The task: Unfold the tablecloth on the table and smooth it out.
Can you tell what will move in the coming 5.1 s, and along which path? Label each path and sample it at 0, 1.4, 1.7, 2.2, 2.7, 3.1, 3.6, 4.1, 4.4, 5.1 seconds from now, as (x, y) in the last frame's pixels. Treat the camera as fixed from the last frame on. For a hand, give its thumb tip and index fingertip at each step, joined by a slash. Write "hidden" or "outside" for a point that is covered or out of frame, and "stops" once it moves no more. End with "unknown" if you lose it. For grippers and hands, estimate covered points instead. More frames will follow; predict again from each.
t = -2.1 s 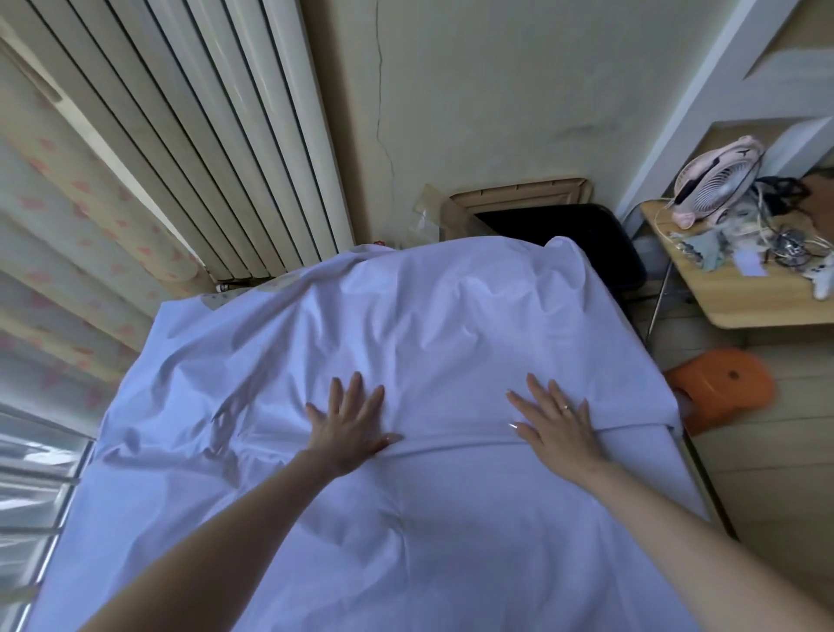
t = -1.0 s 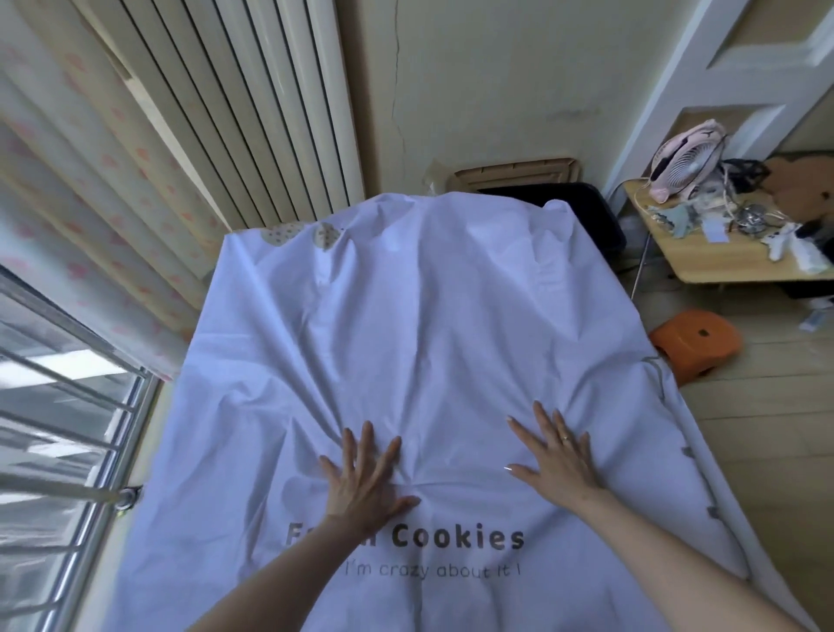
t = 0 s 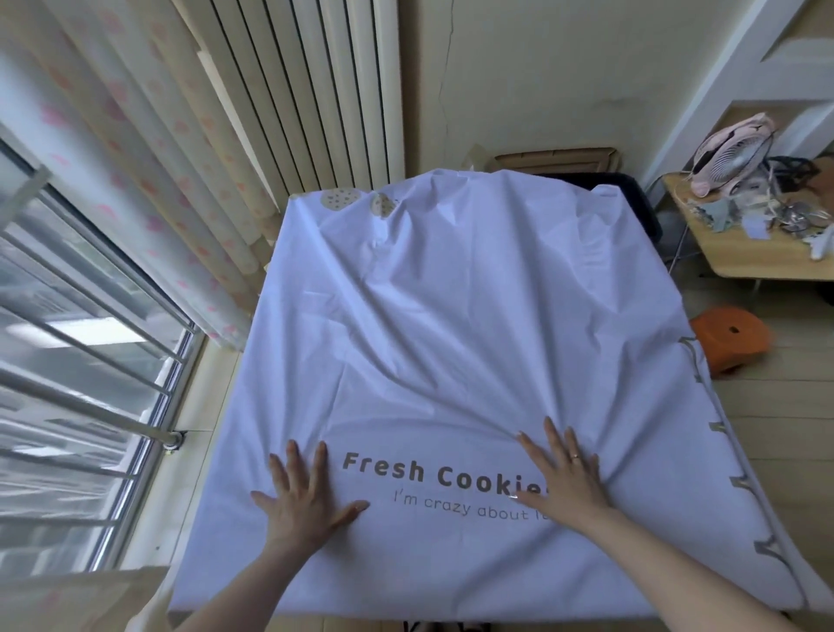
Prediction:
lavender Fresh Cookies tablecloth: (463, 365) (463, 367) (460, 372) (453, 366) (460, 369) (464, 374) (450, 376) (467, 382) (528, 374) (550, 329)
left hand: (363, 491)/(319, 480) (185, 526)/(191, 522) (173, 607)/(174, 603) (337, 525)/(298, 461) (341, 547)/(301, 508) (376, 546)/(338, 483) (517, 551)/(493, 468) (610, 520)/(559, 445) (694, 499)/(634, 444) (695, 322)/(645, 293)
right hand: (508, 493)/(523, 427) (343, 587)/(324, 497) (343, 614)/(324, 537) (497, 524)/(526, 467) (540, 563)/(566, 499) (613, 558)/(636, 518) (661, 575)/(698, 534) (711, 532)/(705, 482) (758, 540)/(727, 498) (737, 333)/(712, 316)

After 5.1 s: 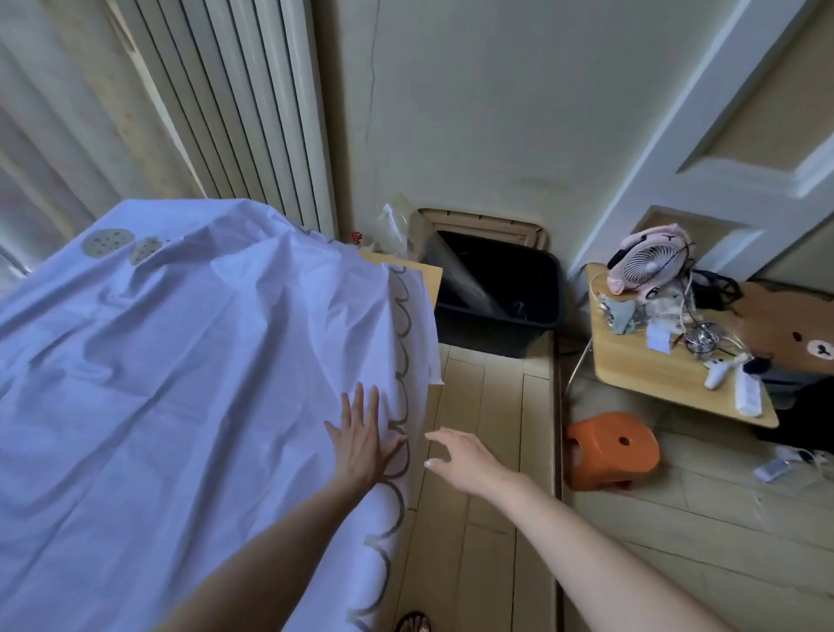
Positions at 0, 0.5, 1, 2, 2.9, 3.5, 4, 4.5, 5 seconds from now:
lavender Fresh Cookies tablecloth: (195, 404) (231, 363) (243, 323) (232, 323) (244, 325) (261, 298) (273, 301) (251, 349) (251, 348)
left hand: (406, 432)/(369, 386) (408, 345)/(383, 304) (391, 289)/(367, 271) (349, 272)/(346, 302) (373, 322)/(369, 326) (408, 297)/(416, 291) (408, 333)/(352, 347) (430, 369)/(374, 365) (418, 358)/(373, 344)
right hand: (424, 458)/(426, 430) (449, 334)/(442, 320) (422, 267)/(408, 265) (399, 298)/(367, 294) (384, 233)/(374, 241) (416, 265)/(378, 270) (465, 237)/(442, 243) (429, 299)/(410, 302) (419, 261)/(405, 253)

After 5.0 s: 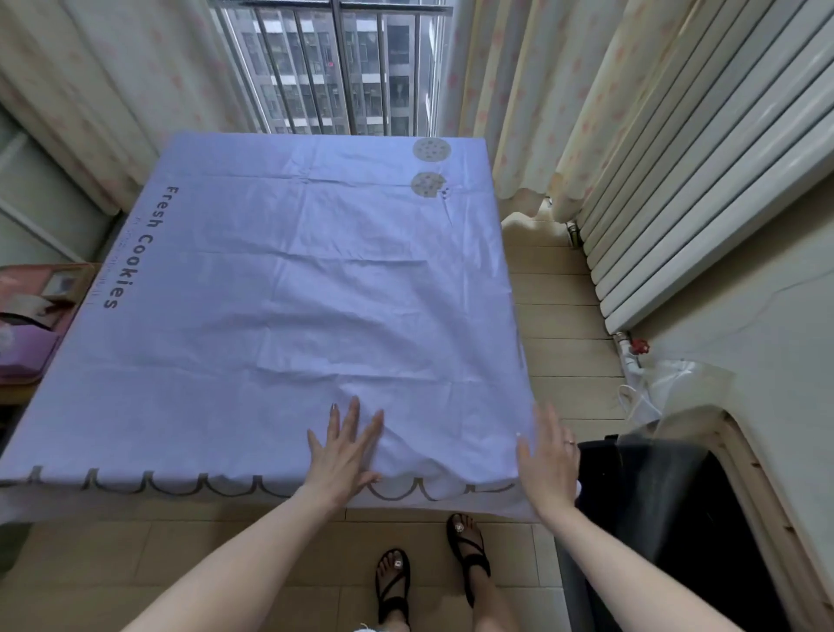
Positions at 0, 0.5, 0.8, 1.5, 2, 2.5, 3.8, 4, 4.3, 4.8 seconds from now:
lavender Fresh Cookies tablecloth: (306, 293) (296, 297) (301, 298) (296, 297) (302, 291) (309, 273) (295, 287) (295, 286) (297, 289) (289, 296)
left hand: (382, 472)/(378, 409) (417, 475)/(412, 415) (418, 475)/(415, 412) (389, 448)/(374, 395) (299, 424)/(266, 374) (237, 379)/(218, 324) (214, 409)/(182, 356) (199, 388)/(173, 346) (190, 396)/(159, 350) (186, 413)/(153, 363)
right hand: (524, 434)/(534, 410) (533, 474)/(541, 482) (550, 483)/(551, 472) (457, 435)/(454, 398) (394, 431)/(398, 386) (325, 379)/(355, 333) (337, 421)/(370, 386) (360, 378)/(399, 342) (376, 397)/(406, 356) (357, 421)/(407, 378)

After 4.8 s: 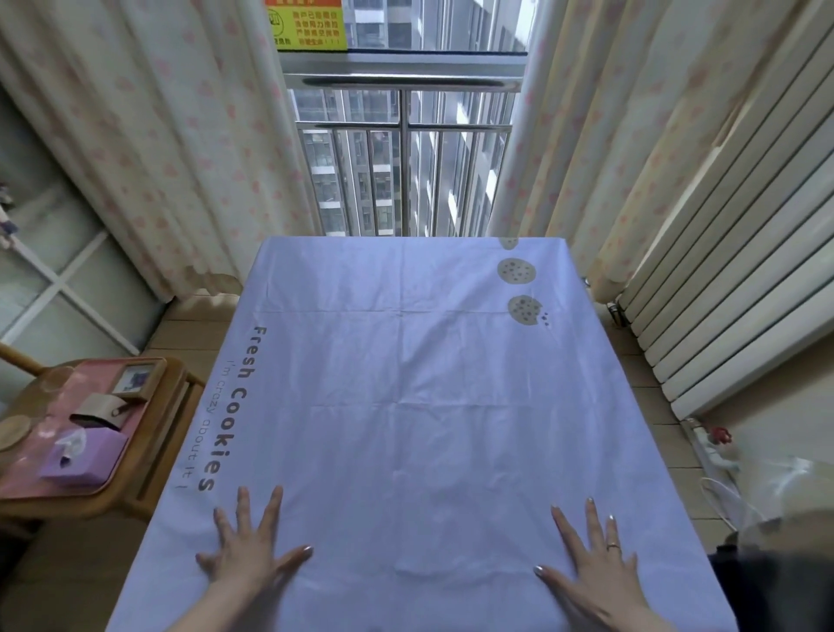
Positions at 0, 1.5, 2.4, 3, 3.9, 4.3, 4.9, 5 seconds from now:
lavender Fresh Cookies tablecloth: (410, 404) (415, 410) (407, 417) (408, 439) (417, 453) (419, 465) (419, 461) (421, 449)
left hand: (318, 548)/(275, 485) (265, 621)/(284, 556) outside outside outside outside outside outside
right hand: (543, 568)/(559, 502) outside/(574, 576) outside outside outside outside outside outside

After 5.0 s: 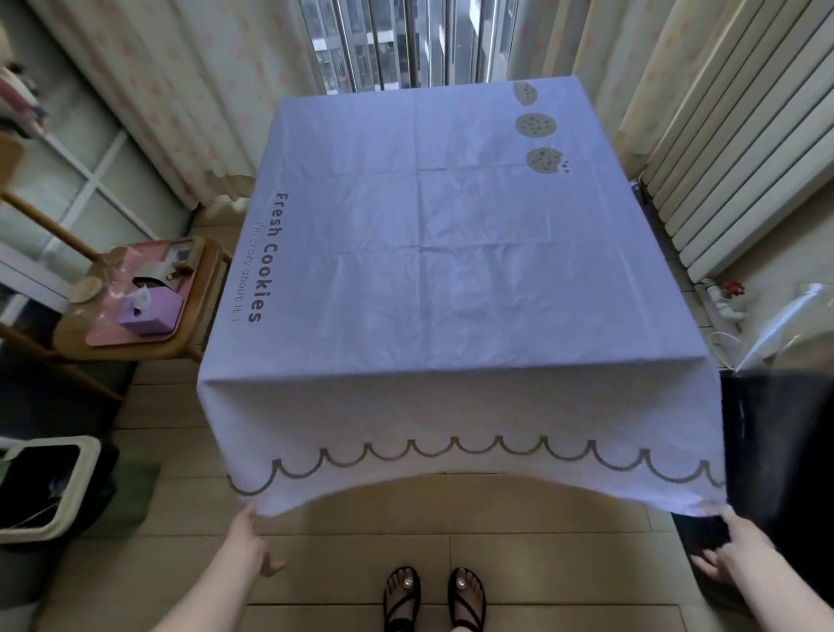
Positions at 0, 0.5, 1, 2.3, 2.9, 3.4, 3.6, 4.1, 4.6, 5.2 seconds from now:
lavender Fresh Cookies tablecloth: (437, 254) (436, 222) (436, 222) (435, 240) (426, 242) (432, 241) (436, 238) (447, 236) (455, 239) (455, 239)
left hand: (260, 499)/(261, 529) (271, 414)/(271, 410) (236, 390)/(241, 355) (279, 222)/(303, 197) (281, 221)/(310, 194) (276, 227)/(313, 203) (254, 223)/(295, 212) (259, 201)/(289, 195) (240, 197)/(265, 181) (290, 209)/(291, 233)
right hand: (728, 506)/(728, 523) (633, 405)/(629, 404) (406, 371)/(428, 344) (252, 282)/(307, 242) (266, 285)/(307, 246) (263, 282)/(305, 242) (269, 264)/(306, 243) (244, 250)/(271, 249) (218, 263)/(244, 253) (260, 333)/(272, 333)

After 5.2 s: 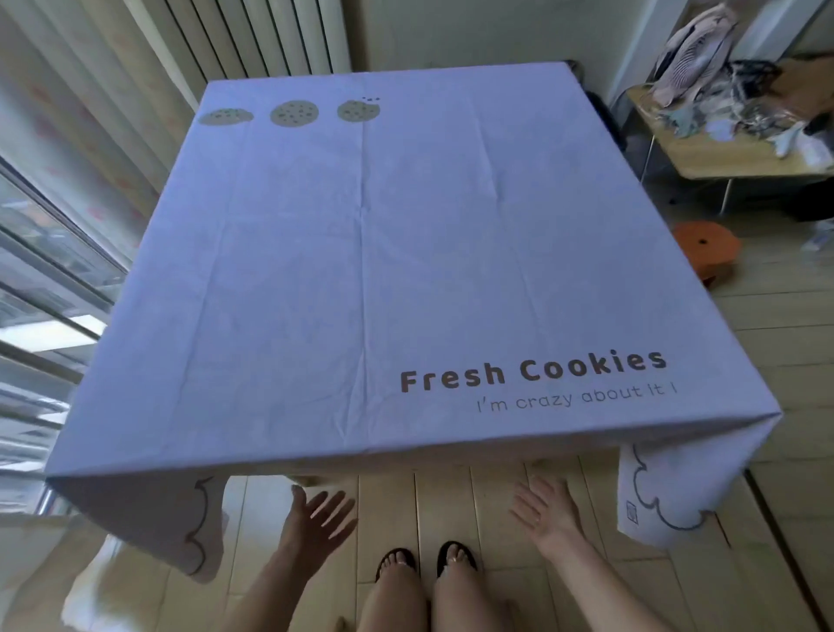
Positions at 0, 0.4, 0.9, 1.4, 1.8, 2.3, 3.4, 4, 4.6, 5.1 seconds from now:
lavender Fresh Cookies tablecloth: (397, 241) (397, 241) (397, 244) (397, 256) (402, 255) (403, 253) (407, 259) (377, 245) (353, 236) (322, 233)
left hand: (303, 483)/(334, 495) (306, 471)/(339, 472) (331, 457)/(345, 439) (374, 515)/(393, 496) (328, 574)/(335, 581) (266, 622)/(251, 605) outside (213, 584)/(192, 574) (223, 558)/(236, 550) outside/(147, 614)
right hand: (556, 477)/(528, 482) (566, 464)/(523, 460) (539, 450)/(502, 443) (538, 551)/(518, 514) (584, 560)/(602, 569) (636, 611)/(660, 612) (714, 631)/(710, 605) (621, 608)/(634, 612) (395, 581)/(430, 563) (439, 557)/(441, 564)

